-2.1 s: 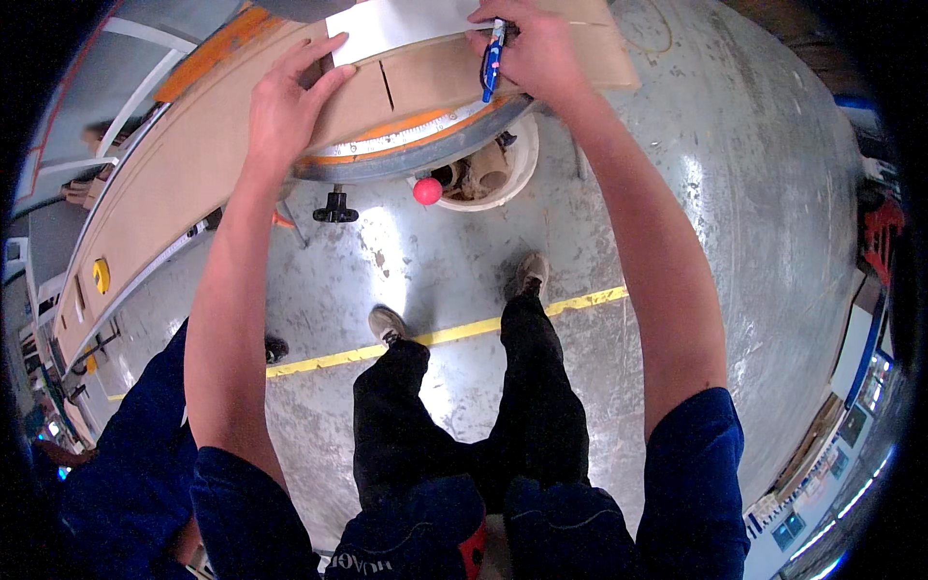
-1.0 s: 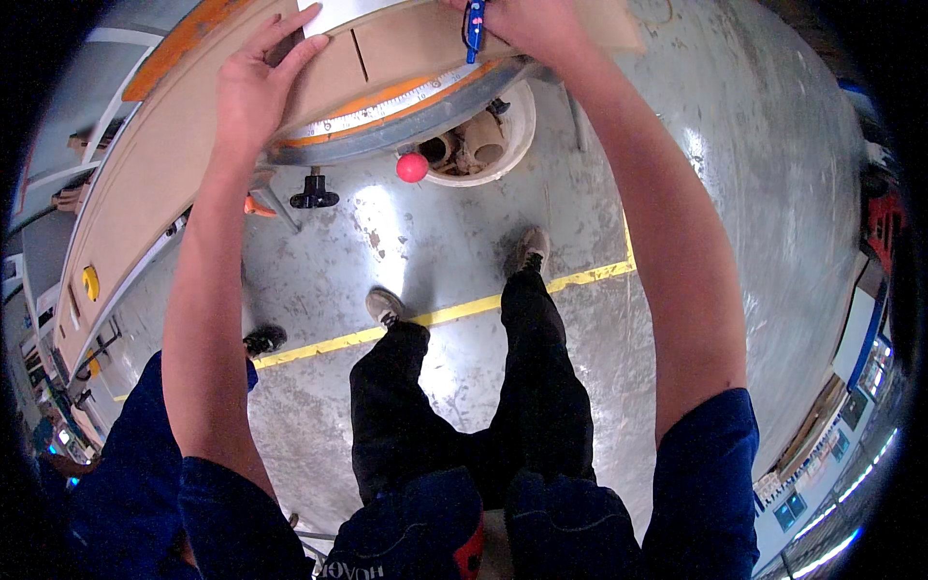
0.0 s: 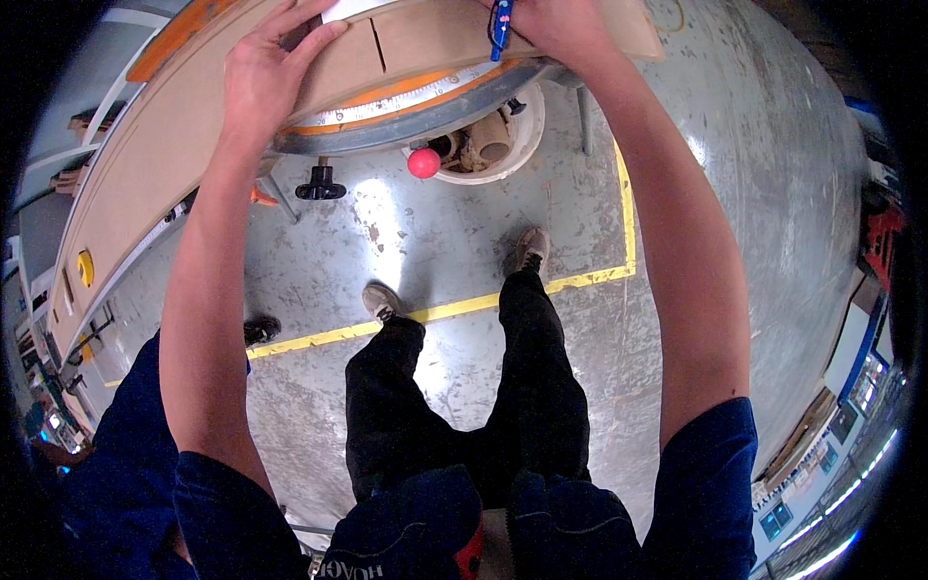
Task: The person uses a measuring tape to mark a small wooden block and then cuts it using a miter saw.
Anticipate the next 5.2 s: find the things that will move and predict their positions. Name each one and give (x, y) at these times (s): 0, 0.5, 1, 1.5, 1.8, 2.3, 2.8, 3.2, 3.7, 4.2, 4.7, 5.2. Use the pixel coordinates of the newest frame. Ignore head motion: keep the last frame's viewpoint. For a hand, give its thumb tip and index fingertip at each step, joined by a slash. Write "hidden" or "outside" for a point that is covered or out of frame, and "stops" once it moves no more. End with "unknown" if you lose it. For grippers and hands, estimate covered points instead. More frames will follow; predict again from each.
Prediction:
blue pen: (500, 26) (503, 24) (498, 20) (471, 5) (474, 17) (489, 26) (483, 19) (366, 72) (156, 111) (145, 127) stops
white-faced wooden block: (380, 4) (370, 9) outside outside outside outside outside outside outside outside outside outside
left hand: (341, 28)/outside (341, 27)/outside (346, 28)/outside (351, 28)/outside (359, 29)/(350, 3) (359, 30)/(349, 3) (466, 43)/(438, 33) (374, 118)/(366, 110) (172, 128)/(162, 117) (342, 39)/(337, 8) (311, 31)/(312, 10) (142, 179)/(163, 151)
right hand: outside outside outside outside outside outside outside (486, 5)/outside (483, 5)/outside (492, 7)/outside outside outside

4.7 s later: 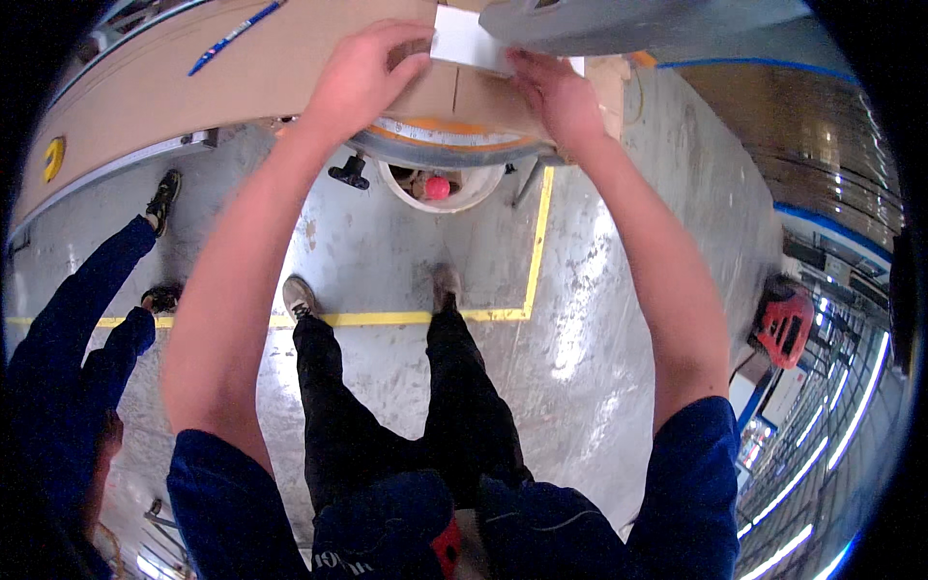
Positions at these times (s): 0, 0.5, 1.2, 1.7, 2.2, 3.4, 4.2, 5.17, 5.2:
white-faced wooden block: (493, 46) (496, 37) (505, 37) (500, 41) (517, 51) (523, 48) (517, 53) stops
left hand: (424, 54)/(429, 36) (322, 94)/(318, 79) (426, 177)/(408, 126) (435, 195)/(428, 176) (440, 248)/(434, 220) (436, 46)/(435, 30) (438, 57)/(437, 40) stops
right hand: (521, 80)/(511, 56) (507, 73)/(498, 45) (524, 76)/(515, 50) (515, 75)/(510, 48) (519, 79)/(513, 46) (520, 74)/(537, 48) stops

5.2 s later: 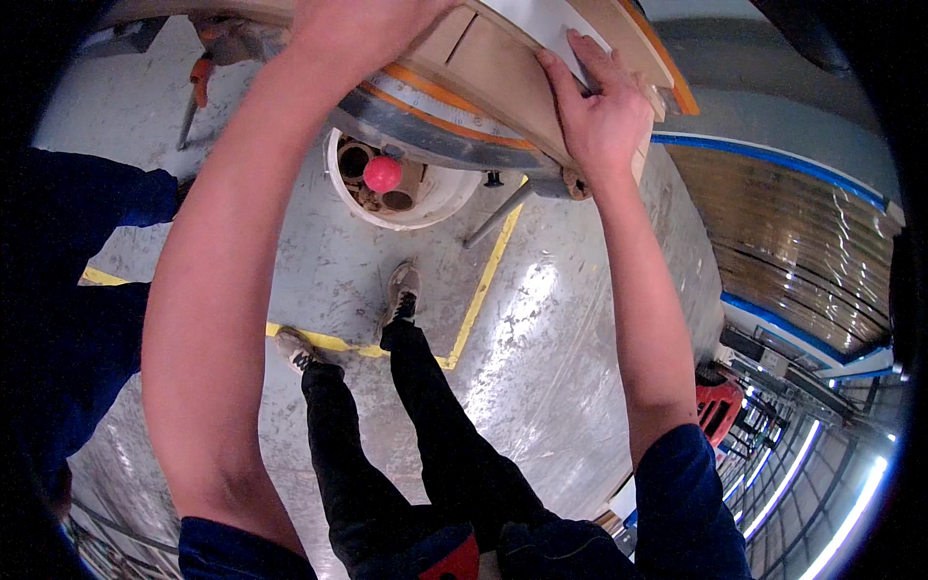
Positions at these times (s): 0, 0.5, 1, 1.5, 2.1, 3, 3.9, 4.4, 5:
white-faced wooden block: (554, 25) (547, 12) (545, 14) (545, 15) (539, 8) (509, 26) (503, 34) stops
right hand: (546, 60)/(573, 37) (535, 47)/(546, 22) (540, 51)/(547, 26) (540, 49)/(557, 25) (540, 57)/(551, 31) (510, 54)/(501, 34) (492, 64)/(489, 49) (497, 60)/(492, 46) (492, 63)/(484, 60)

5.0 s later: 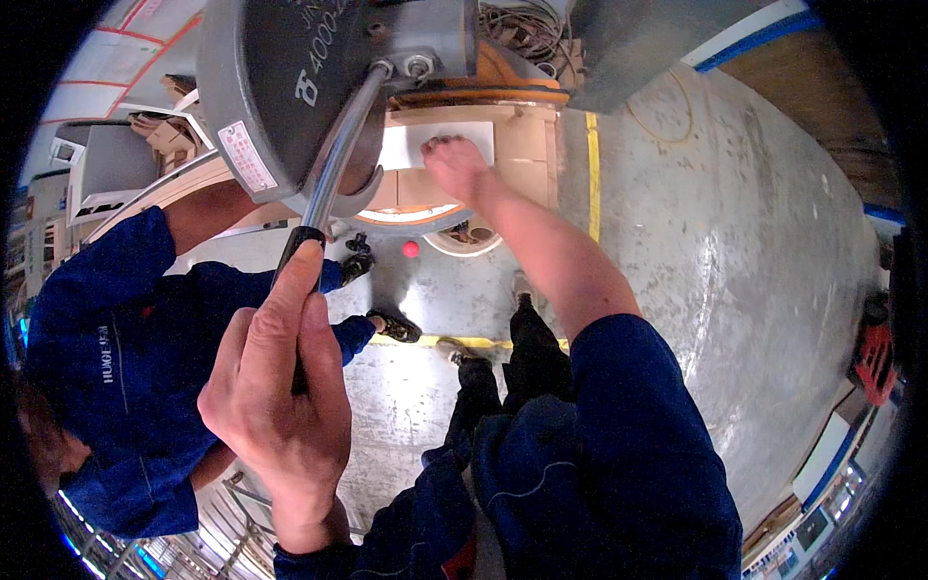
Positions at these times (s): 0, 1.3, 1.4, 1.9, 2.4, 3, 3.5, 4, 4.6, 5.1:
white-faced wooden block: (434, 144) (436, 141) (434, 141) (436, 141) (438, 140) (443, 140) (448, 140) stops
gray miter saw head with handle: (326, 72) (329, 85) (329, 89) (331, 96) (339, 102) (348, 110) (355, 115) (350, 122) (355, 128) (358, 128)
left hand: (303, 301)/(297, 243) (334, 320)/(328, 269) (337, 326)/(332, 274) (342, 327)/(345, 283) (364, 330)/(354, 283) (366, 339)/(371, 299) (380, 338)/(383, 303) (385, 341)/(390, 308) (395, 345)/(400, 313) (401, 341)/(405, 314)

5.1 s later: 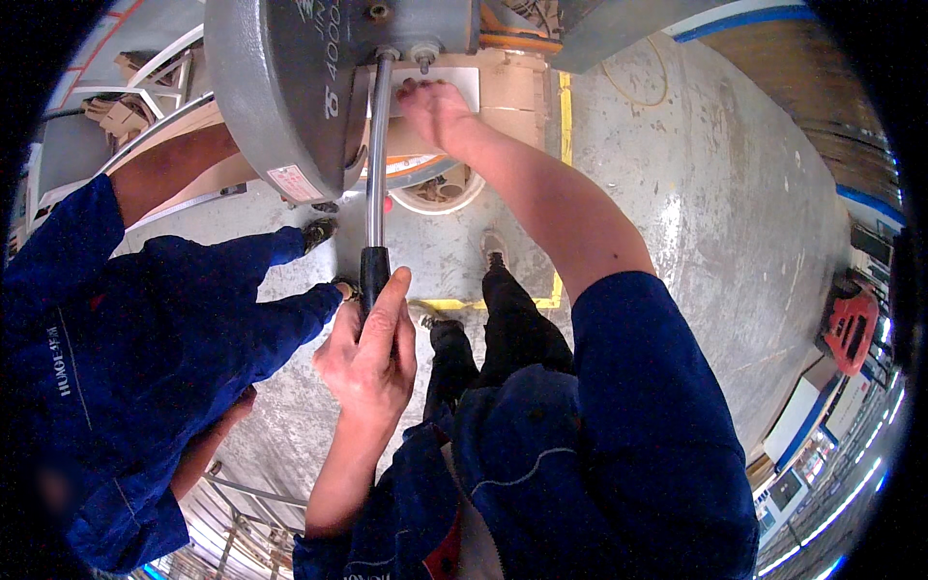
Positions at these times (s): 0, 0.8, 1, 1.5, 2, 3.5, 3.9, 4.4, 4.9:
white-faced wooden block: (431, 87) (428, 87) (420, 89) (409, 92) (433, 87) (439, 88) (440, 87) (428, 93) (447, 87)
gray miter saw head with handle: (329, 75) (326, 79) (318, 83) (311, 91) (332, 79) (340, 81) (342, 82) (333, 92) (352, 68)
left hand: (390, 304)/(397, 271) (391, 306)/(397, 275) (387, 309)/(394, 276) (383, 316)/(387, 280) (394, 306)/(401, 273) (400, 303)/(405, 273) (400, 304)/(407, 274) (401, 302)/(404, 273) (412, 296)/(418, 266)
right hand: (410, 108)/(407, 105) (401, 107)/(396, 107) (393, 110)/(393, 113) (405, 85)/(391, 87) (420, 81)/(406, 87) (405, 102)/(405, 108) (409, 96)/(402, 99) (396, 115)/(396, 114) (411, 107)/(421, 110)

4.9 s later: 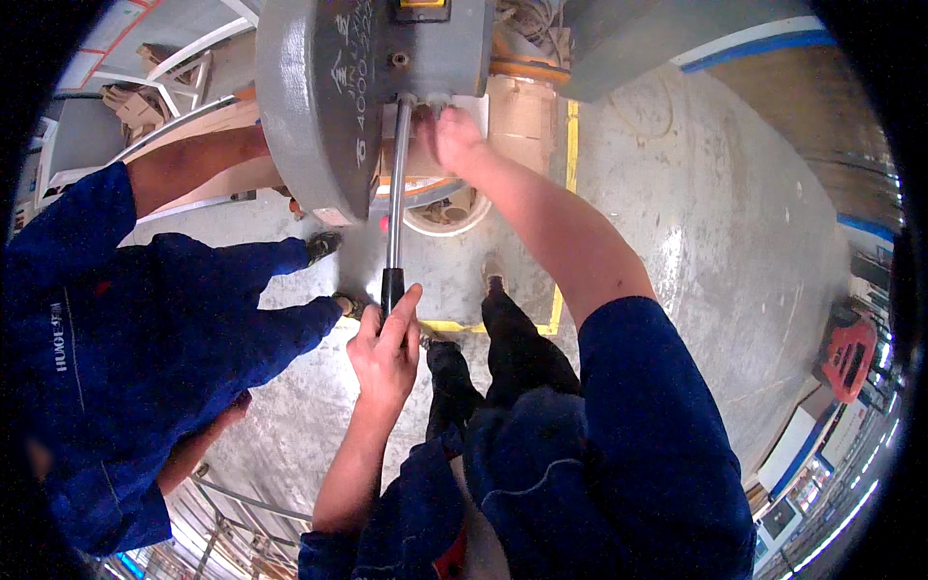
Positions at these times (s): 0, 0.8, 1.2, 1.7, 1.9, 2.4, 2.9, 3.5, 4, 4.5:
white-faced wooden block: (452, 112) (432, 116) (445, 112) (508, 114) (511, 109) (489, 116) (519, 199) (519, 270) (495, 234) (486, 255)
gray miter saw head with handle: (361, 87) (360, 93) (366, 88) (425, 29) (430, 27) (380, 11) outside (345, 22) outside outside
left hand: (410, 316)/(417, 287) (406, 314)/(413, 286) (409, 316)/(417, 284) (426, 312)/(427, 281) (429, 307)/(427, 274) (383, 303)/(390, 259) (250, 116)/(263, 90) (254, 152)/(138, 27) (431, 472)/(407, 458) (410, 477)/(405, 472)
right hand: (417, 130)/(426, 133) (439, 134)/(446, 135) (502, 83)/(498, 71) (555, 108)/(557, 93) (558, 104)/(558, 91) (539, 123)/(539, 112) (552, 245)/(528, 234) (539, 286)/(533, 297) (500, 247)/(493, 250) (489, 269)/(486, 272)

